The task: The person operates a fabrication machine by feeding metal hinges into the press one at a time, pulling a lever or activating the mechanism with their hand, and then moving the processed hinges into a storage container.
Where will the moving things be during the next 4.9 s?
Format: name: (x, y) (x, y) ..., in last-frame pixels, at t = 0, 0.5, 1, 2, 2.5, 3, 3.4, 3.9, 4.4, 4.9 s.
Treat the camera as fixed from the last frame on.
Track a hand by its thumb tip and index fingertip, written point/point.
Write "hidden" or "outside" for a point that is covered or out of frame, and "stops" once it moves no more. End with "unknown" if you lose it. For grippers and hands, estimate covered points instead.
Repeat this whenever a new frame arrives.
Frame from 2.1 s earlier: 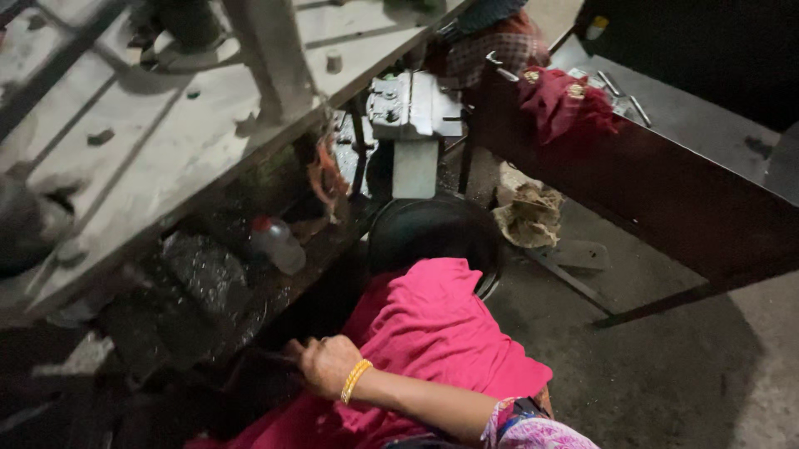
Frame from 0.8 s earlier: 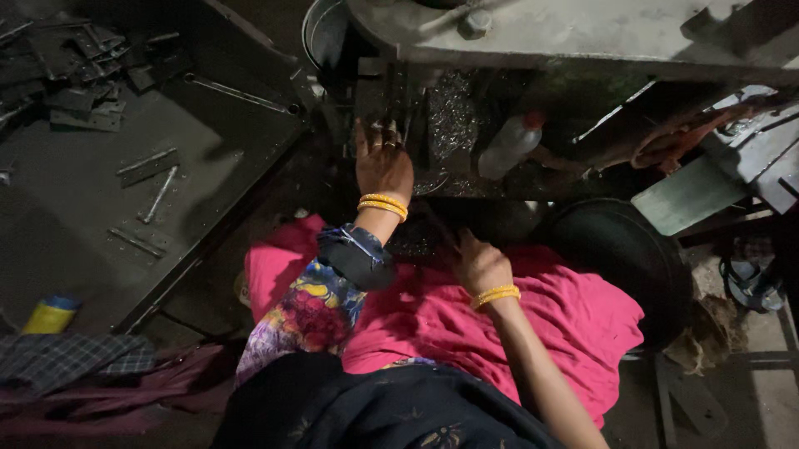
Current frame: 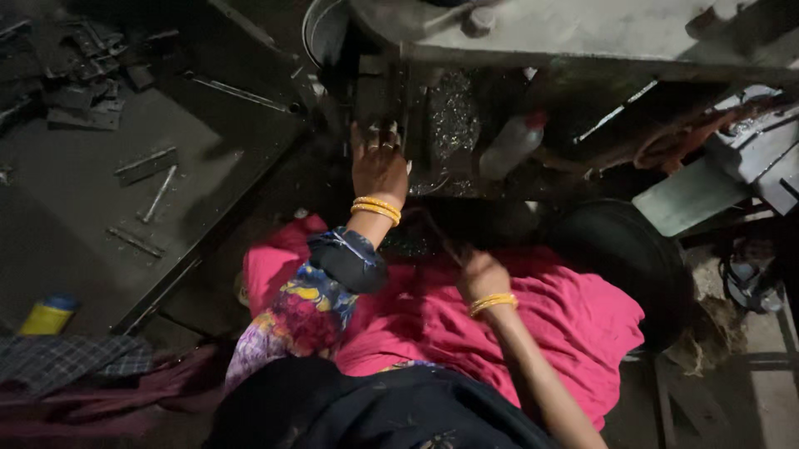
bent metal lever handle: (441, 237) (442, 233) (443, 232) (437, 216) (440, 223) (440, 225) (440, 227) (438, 235) (433, 235) (447, 235)
dark steel hinge: (381, 127) (383, 121) (387, 109) (398, 134) (402, 146) (396, 137) (391, 129) (382, 126) (384, 134) (387, 108)
left hand: (410, 154)/(402, 120) (399, 138)/(398, 114) (404, 133)/(402, 111) (408, 132)/(401, 125) (417, 174)/(412, 149) (400, 169)/(388, 137) (411, 159)/(400, 128) (407, 155)/(400, 122) (396, 158)/(398, 127) (398, 133)/(394, 108)
right hand: (452, 261)/(468, 260) (460, 258)/(470, 254) (464, 254)/(468, 261) (447, 229)/(452, 224) (451, 236)/(456, 235) (443, 240)/(448, 241) (442, 255)/(458, 235) (461, 260)/(464, 263) (456, 265)/(463, 257) (457, 257)/(467, 263)

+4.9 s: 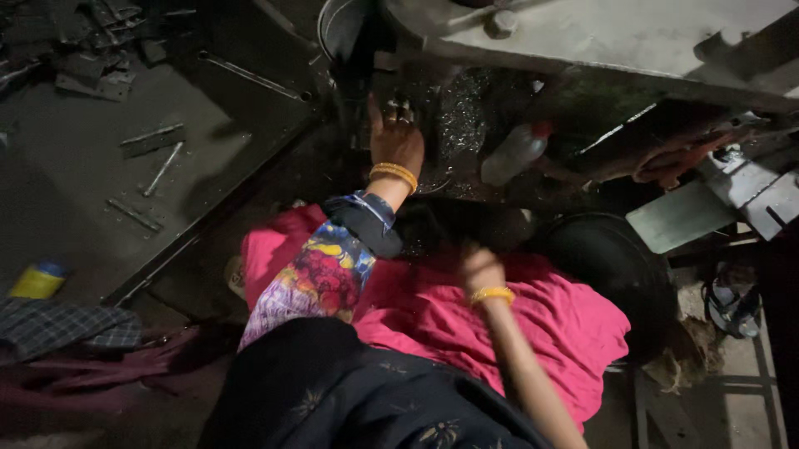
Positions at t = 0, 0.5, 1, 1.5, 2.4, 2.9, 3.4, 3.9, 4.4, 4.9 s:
dark steel hinge: (162, 168) (162, 168) (162, 168) (209, 178) (203, 174) (331, 141) (401, 140) (395, 120) (399, 109) (399, 99)
left hand: (408, 131)/(405, 107) (414, 127)/(411, 105) (255, 155)/(246, 147) (232, 183)/(213, 171) (218, 181)/(186, 163) (333, 149)/(327, 123) (427, 167)/(413, 137) (417, 150)/(410, 116) (411, 134)/(412, 110) (412, 122)/(411, 98)
right hand: (454, 257)/(464, 263) (462, 263)/(463, 261) (451, 241)/(472, 221) (452, 238)/(473, 226) (457, 243)/(475, 235) (461, 238)/(475, 230) (453, 251)/(464, 237) (459, 256)/(469, 253) (457, 261)/(469, 258) (465, 259)/(465, 260)

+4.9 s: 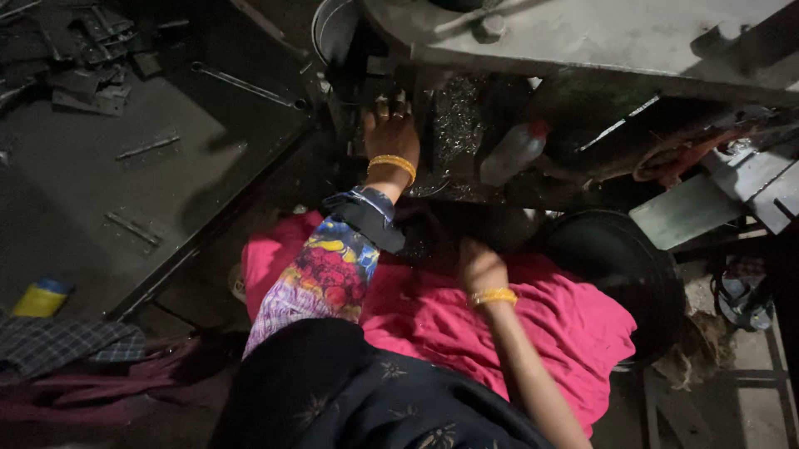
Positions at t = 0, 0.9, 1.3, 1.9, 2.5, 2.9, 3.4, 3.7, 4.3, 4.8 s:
bent metal lever handle: (441, 232) (448, 221) (439, 224) (437, 227) (440, 241) (443, 238) (440, 251) (442, 246) (429, 231) (429, 233)
dark steel hinge: (393, 102) (413, 116) (388, 148) (390, 129) (388, 127) (392, 123) (392, 113) (368, 131) hidden hidden
dark steel hinge: (131, 229) (131, 229) (131, 229) (131, 229) (131, 229) (131, 229) (131, 229) (141, 211) (159, 175) (162, 176)
left hand: (408, 125)/(406, 101) (432, 141)/(425, 134) (418, 179)/(413, 145) (420, 161)/(405, 126) (412, 152)/(405, 134) (408, 144)/(405, 121) (407, 137)/(400, 110) (391, 156)/(387, 127) (197, 177)/(180, 159) (205, 185)/(191, 179)
right hand: (463, 259)/(463, 260) (447, 228)/(465, 217) (444, 235)/(463, 222) (454, 253)/(468, 245) (454, 258)/(464, 255) (453, 267)/(463, 261) (463, 267)/(464, 266) (466, 275)/(466, 264) (436, 236)/(458, 227) (437, 239)/(454, 223)

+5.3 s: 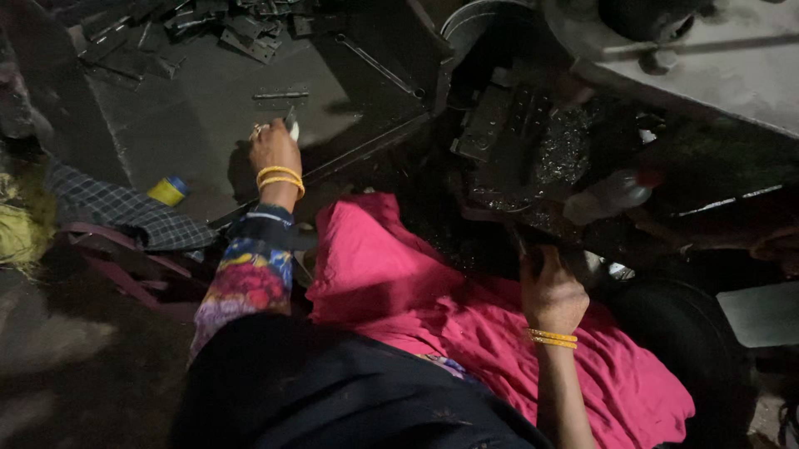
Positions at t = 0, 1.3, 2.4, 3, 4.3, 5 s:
bent metal lever handle: (518, 242) (522, 242) (510, 245) (500, 262) (512, 237) (502, 253)
dark steel hinge: (286, 122) (508, 147) (510, 119) (512, 108) (507, 125) (504, 123)
left hand: (286, 133)/(279, 124) (518, 185)/(510, 146) (508, 143)/(517, 119) (508, 128)/(516, 101) (517, 161)/(514, 133) (511, 155)/(516, 123)
right hand: (527, 256)/(544, 252) (514, 261)/(538, 255) (509, 285)/(521, 286) (504, 286)/(516, 291) (508, 270)/(530, 265) (502, 278)/(515, 282)

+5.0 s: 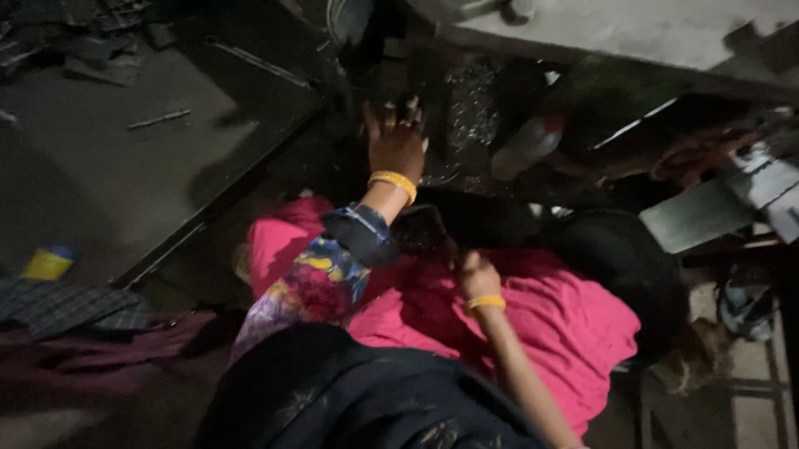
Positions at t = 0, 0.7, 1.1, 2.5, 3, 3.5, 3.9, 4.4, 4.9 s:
bent metal lever handle: (446, 232) (451, 222) (451, 235) (453, 213) (451, 221) (451, 238) stops
dark steel hinge: (402, 110) (403, 95) (357, 113) hidden hidden hidden hidden hidden hidden
dark steel hinge: (159, 121) (159, 121) (159, 121) (249, 142) (408, 145) (404, 120) (406, 114) (406, 109) (409, 98)
left hand: (424, 137)/(421, 105) (418, 123)/(418, 96) (373, 132)/(370, 104) (245, 155)/(235, 136) (437, 172)/(424, 137) (431, 153)/(423, 121) (423, 143)/(421, 117) (420, 135)/(425, 107) (424, 127)/(425, 98)
right hand: (451, 256)/(464, 257) (469, 247)/(477, 247) (452, 257)/(474, 235) (464, 209)/(487, 197) (456, 223)/(477, 204) (458, 264)/(473, 265) (456, 268)/(475, 269) (463, 265)/(478, 264) (472, 262)/(476, 264)

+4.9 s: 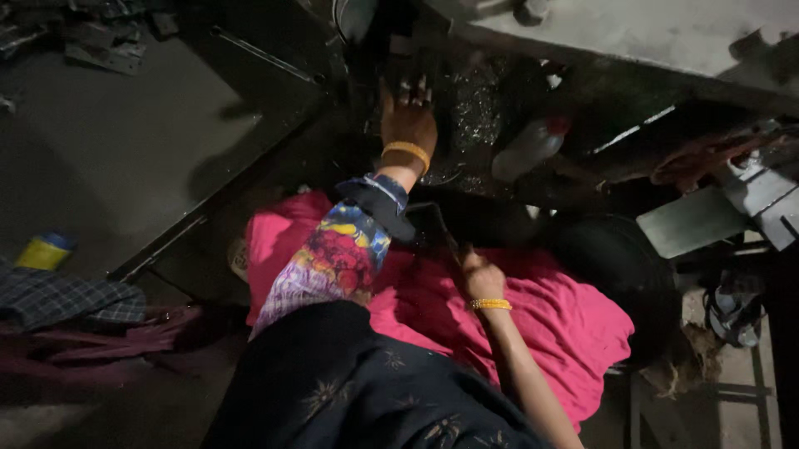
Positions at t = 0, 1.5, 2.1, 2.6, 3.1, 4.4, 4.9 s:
bent metal lever handle: (447, 233) (450, 234) (452, 214) (448, 224) (445, 227) (470, 200) (477, 228)
dark steel hinge: (413, 86) (418, 115) (416, 100) (414, 84) (410, 73) hidden hidden
left hand: (427, 117)/(429, 87) (441, 138)/(430, 101) (429, 129)/(431, 103) (426, 118)/(428, 95) (427, 108)/(427, 78) (251, 118)/(224, 90) (185, 33)/(179, 1)
right hand: (468, 256)/(472, 258) (462, 259)/(473, 253) (474, 247)/(474, 238) (468, 247)/(469, 247) (469, 254)/(468, 255) (493, 184)/(505, 187) (493, 187)/(510, 190)

